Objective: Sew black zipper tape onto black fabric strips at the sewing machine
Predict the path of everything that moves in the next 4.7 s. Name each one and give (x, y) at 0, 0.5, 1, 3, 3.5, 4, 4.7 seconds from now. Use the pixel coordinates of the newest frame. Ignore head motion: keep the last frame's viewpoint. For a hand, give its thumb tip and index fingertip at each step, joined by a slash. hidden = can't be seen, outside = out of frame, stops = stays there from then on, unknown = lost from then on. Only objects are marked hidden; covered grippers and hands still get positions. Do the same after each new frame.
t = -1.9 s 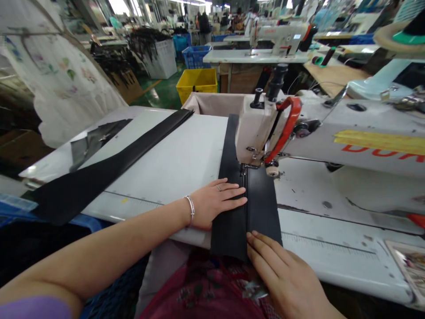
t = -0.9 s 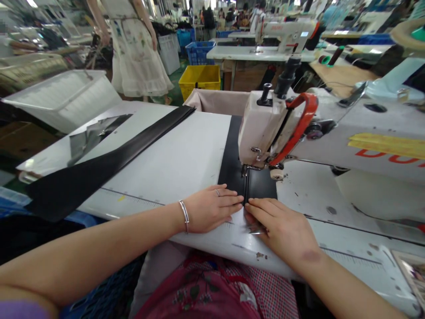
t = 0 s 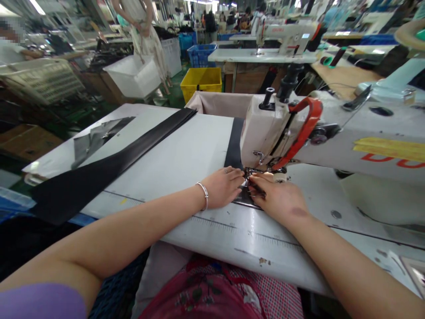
black fabric panel with zipper: (234, 149) (236, 166) (230, 154) (235, 152) stops
black fabric strip: hidden hidden hidden hidden (190, 226) (197, 231) (221, 229)
black zipper tape: hidden hidden hidden hidden outside (242, 234) (244, 234)
metal thread snips: (256, 196) (256, 196) (256, 197) hidden hidden (257, 211) (262, 210)

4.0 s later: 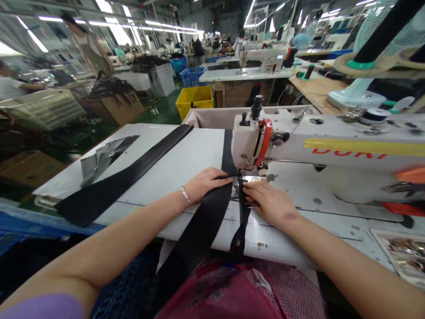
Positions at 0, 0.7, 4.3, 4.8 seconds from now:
black fabric strip: (203, 226) (223, 223) (241, 228) (232, 263)
black zipper tape: (242, 226) (243, 225) (252, 225) (251, 251)
metal thread snips: (252, 205) (256, 203) hidden (286, 309)
left hand: (221, 188)/(233, 180) (231, 200)/(247, 192) (253, 250)/(255, 256) (260, 289)/(265, 296)

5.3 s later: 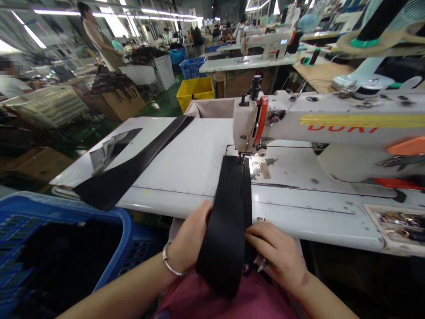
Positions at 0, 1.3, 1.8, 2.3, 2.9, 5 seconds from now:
black fabric strip: (224, 230) (231, 218) (233, 211) (232, 204) (231, 194) (230, 207)
black zipper tape: (248, 222) hidden hidden (249, 201) (248, 196) (249, 212)
metal thread snips: (260, 264) hidden hidden hidden (254, 229) hidden
left hand: (224, 223)/(226, 207) (221, 246)/(247, 215) (222, 230)/(248, 203) (225, 217)/(248, 195) (230, 195)/(247, 179) (247, 250)/(238, 246)

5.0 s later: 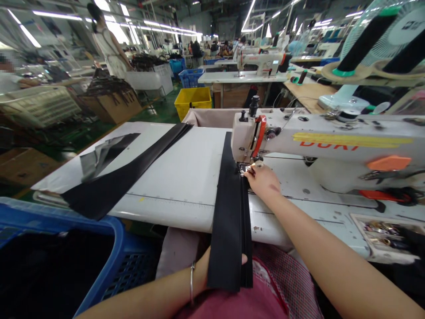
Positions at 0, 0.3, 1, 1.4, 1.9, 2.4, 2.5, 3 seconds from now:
black fabric strip: (227, 217) (228, 217) (231, 206) (229, 187) (228, 173) (227, 165) (227, 161) (226, 152)
black zipper tape: (246, 222) (246, 222) (245, 209) (244, 195) (244, 184) (243, 178) (243, 176) (242, 171)
metal thread snips: hidden hidden (251, 250) (251, 245) (252, 239) (250, 216) (250, 210) (249, 190)
left hand: (245, 261)/(235, 258) (238, 244)/(238, 257) (228, 207)/(244, 191) (226, 210)/(244, 192) (224, 212)/(244, 194) (234, 205)/(243, 196) (234, 204)/(243, 195) (238, 191)/(241, 182)

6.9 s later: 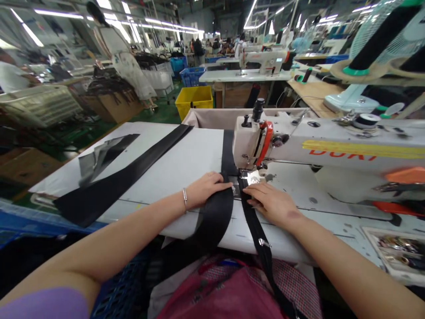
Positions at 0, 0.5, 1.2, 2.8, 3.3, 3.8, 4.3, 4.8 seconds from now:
black fabric strip: (228, 152) (228, 152) (228, 152) hidden hidden (225, 144) (189, 169) (189, 169)
black fabric strip: (209, 226) (227, 220) (226, 219) (223, 218) (223, 218) (223, 218) (224, 227) (224, 256)
black zipper tape: (262, 244) (256, 239) (254, 237) (253, 231) (253, 231) (253, 231) (257, 252) (247, 258)
metal thread snips: (256, 204) (257, 204) (254, 203) hidden hidden hidden hidden outside
left hand: (221, 193)/(234, 186) (232, 200)/(245, 193) (232, 198)/(245, 190) unknown
right hand: (254, 201)/(244, 192) (254, 201)/(245, 189) (251, 199)/(245, 188) (251, 176)/(254, 177) (248, 174)/(251, 174) (251, 179)/(256, 175) (249, 223)/(256, 227) outside

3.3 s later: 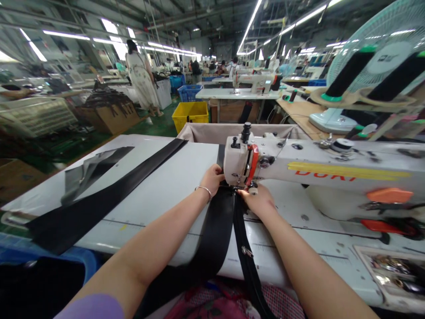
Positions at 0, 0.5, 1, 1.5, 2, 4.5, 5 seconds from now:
black fabric strip: hidden (217, 161) (180, 187) stops
black fabric strip: (212, 244) (212, 244) (214, 251) (214, 286) (220, 266) (222, 238) (221, 233)
black zipper tape: (246, 255) (246, 255) (250, 279) (239, 287) (239, 265) hidden (238, 233)
metal thread snips: hidden hidden hidden outside outside hidden (250, 312)
right hand: (240, 190)/(244, 190) (243, 196)/(248, 192) (241, 245)/(249, 249) outside outside/(235, 306) unknown

